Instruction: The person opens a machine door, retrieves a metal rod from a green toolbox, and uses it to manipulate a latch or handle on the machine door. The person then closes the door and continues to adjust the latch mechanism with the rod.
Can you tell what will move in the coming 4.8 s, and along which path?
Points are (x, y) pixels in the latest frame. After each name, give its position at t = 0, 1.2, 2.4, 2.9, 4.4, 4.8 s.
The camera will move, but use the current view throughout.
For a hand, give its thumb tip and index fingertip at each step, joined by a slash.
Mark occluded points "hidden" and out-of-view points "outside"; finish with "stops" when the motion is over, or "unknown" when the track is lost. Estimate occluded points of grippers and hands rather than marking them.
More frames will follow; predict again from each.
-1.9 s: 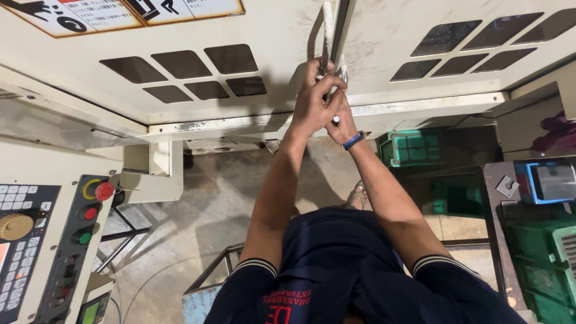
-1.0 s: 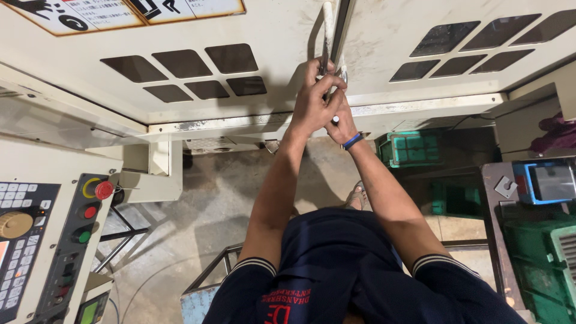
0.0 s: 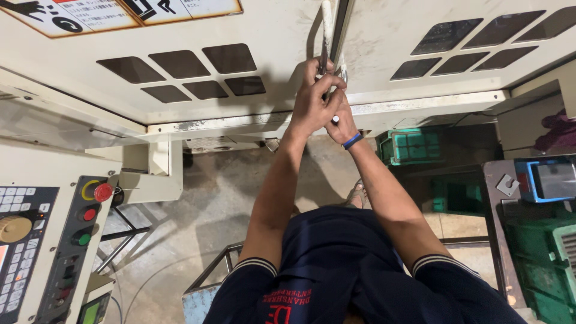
cream sliding machine door with windows: (180, 64) (180, 67) (177, 70) (148, 76) (144, 85) (174, 71)
cream sliding machine door with windows: (470, 43) (471, 47) (475, 38) (478, 39) (455, 47) (455, 45)
short steel rod: (335, 120) (339, 120) (343, 125) (348, 126) (349, 115) (340, 121)
left hand: (341, 90)/(341, 85) (337, 83)/(338, 81) (331, 81)/(332, 82) (301, 81)/(304, 78) (292, 78)/(290, 82) (339, 82)/(340, 80)
right hand: (319, 117)/(318, 99) (329, 123)/(324, 115) (333, 127)/(326, 121) (338, 127)/(334, 124) (332, 116)/(330, 114) (324, 122)/(324, 107)

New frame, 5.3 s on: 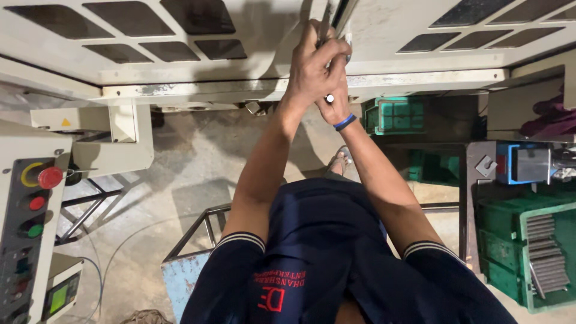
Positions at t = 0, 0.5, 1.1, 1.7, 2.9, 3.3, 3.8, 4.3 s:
cream sliding machine door with windows: (129, 20) (129, 20) (129, 20) (129, 20) (129, 20) (129, 20) (130, 28) (121, 36)
cream sliding machine door with windows: (481, 22) (481, 22) (481, 22) (481, 22) (481, 22) (481, 22) (454, 41) (455, 45)
short steel rod: (324, 27) (316, 29) (314, 30) (314, 30) (316, 28) (318, 30) (308, 31) (289, 34)
left hand: (341, 52)/(345, 49) (333, 55)/(335, 51) (331, 55)/(334, 53) (333, 56)/(335, 52) (334, 59)/(336, 54) (333, 59)/(336, 57) (326, 57)/(328, 51) (313, 54)/(312, 53)
right hand: (312, 93)/(318, 65) (308, 96)/(310, 71) (306, 96)/(306, 73) (307, 95)/(307, 73) (308, 95)/(308, 73) (312, 97)/(308, 78) (314, 97)/(308, 86) (315, 99)/(314, 94)

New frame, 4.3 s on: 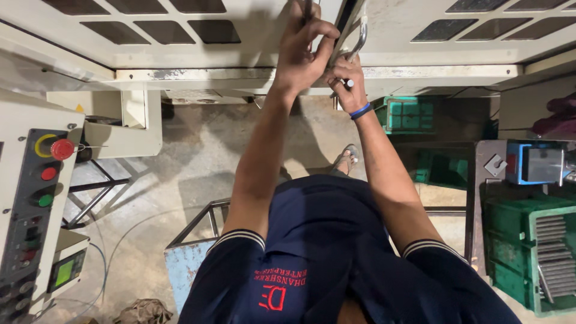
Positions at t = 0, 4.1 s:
cream sliding machine door with windows: (135, 9) (177, 19)
cream sliding machine door with windows: (493, 15) outside
short steel rod: (347, 83) (306, 104)
left hand: (332, 34)/(332, 31) (281, 33)/(282, 41)
right hand: (331, 86)/(330, 82) (298, 105)/(295, 101)

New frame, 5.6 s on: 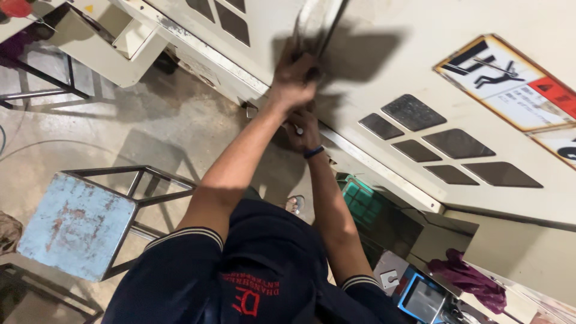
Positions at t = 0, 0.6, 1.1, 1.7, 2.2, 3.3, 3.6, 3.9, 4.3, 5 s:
cream sliding machine door with windows: (248, 22) (248, 22) (248, 22) (248, 22) outside outside outside outside outside outside
cream sliding machine door with windows: (445, 112) (445, 112) (445, 112) (445, 112) (418, 142) (420, 142) (424, 144) (429, 148) (427, 149) (436, 188)
short steel rod: (311, 59) (323, 69) (340, 78) (322, 92) hidden hidden hidden hidden (233, 28) hidden
short steel rod: (298, 130) (313, 141) (335, 132) (343, 128) (349, 131) (339, 126) (339, 126) (339, 126) (344, 126) (387, 159)
thin bent metal hook tool: hidden hidden hidden (316, 131) (321, 132) (315, 127) (315, 127) (316, 129) (321, 133) (359, 162)
left hand: (317, 69)/(316, 67) (325, 93)/(331, 89) (338, 110)/(345, 91) (326, 98)/(332, 84) (292, 67)/(294, 51) (286, 59)/(286, 54) (279, 52)/(280, 47) (269, 41)/(269, 37) (247, 22)/(249, 26) outside
right hand: (288, 124)/(285, 118) (303, 129)/(300, 125) (331, 113)/(350, 105) (334, 116)/(334, 108) (343, 119)/(343, 120) (332, 115)/(341, 110) (333, 112)/(340, 110) (334, 113)/(341, 109) (336, 125)/(343, 114) (378, 147)/(403, 138)

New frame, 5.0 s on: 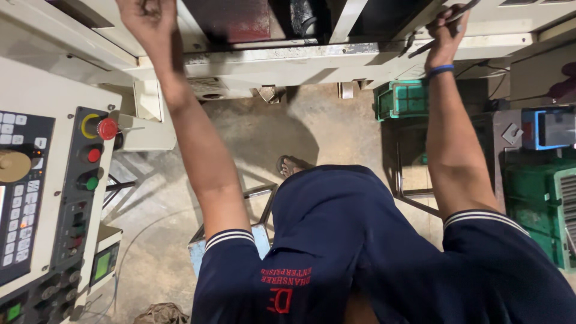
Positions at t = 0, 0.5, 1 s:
cream sliding machine door with windows: (76, 18) (63, 43) (51, 65)
cream sliding machine door with windows: (527, 13) (506, 6) (453, 5)
short steel rod: (452, 25) (486, 29) hidden
thin bent metal hook tool: (422, 50) (452, 48) hidden
right hand: (435, 20)/outside (477, 9)/outside (398, 75)/(390, 75)

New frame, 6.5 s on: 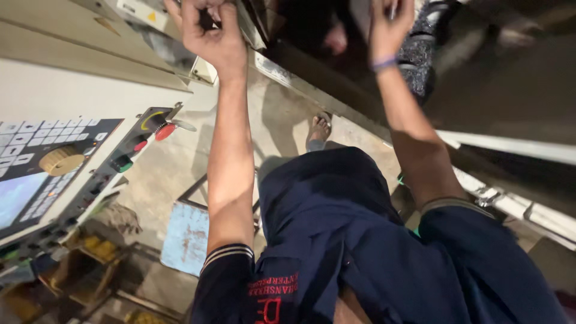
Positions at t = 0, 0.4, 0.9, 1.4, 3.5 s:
short steel rod: (392, 9) hidden hidden hidden outside
left hand: (226, 1)/(220, 7) (283, 36)/(268, 43) (340, 60)/(336, 59) (360, 89)/(355, 80) unknown
right hand: (373, 15)/(384, 7) (370, 209)/(380, 207) (446, 320)/outside outside outside

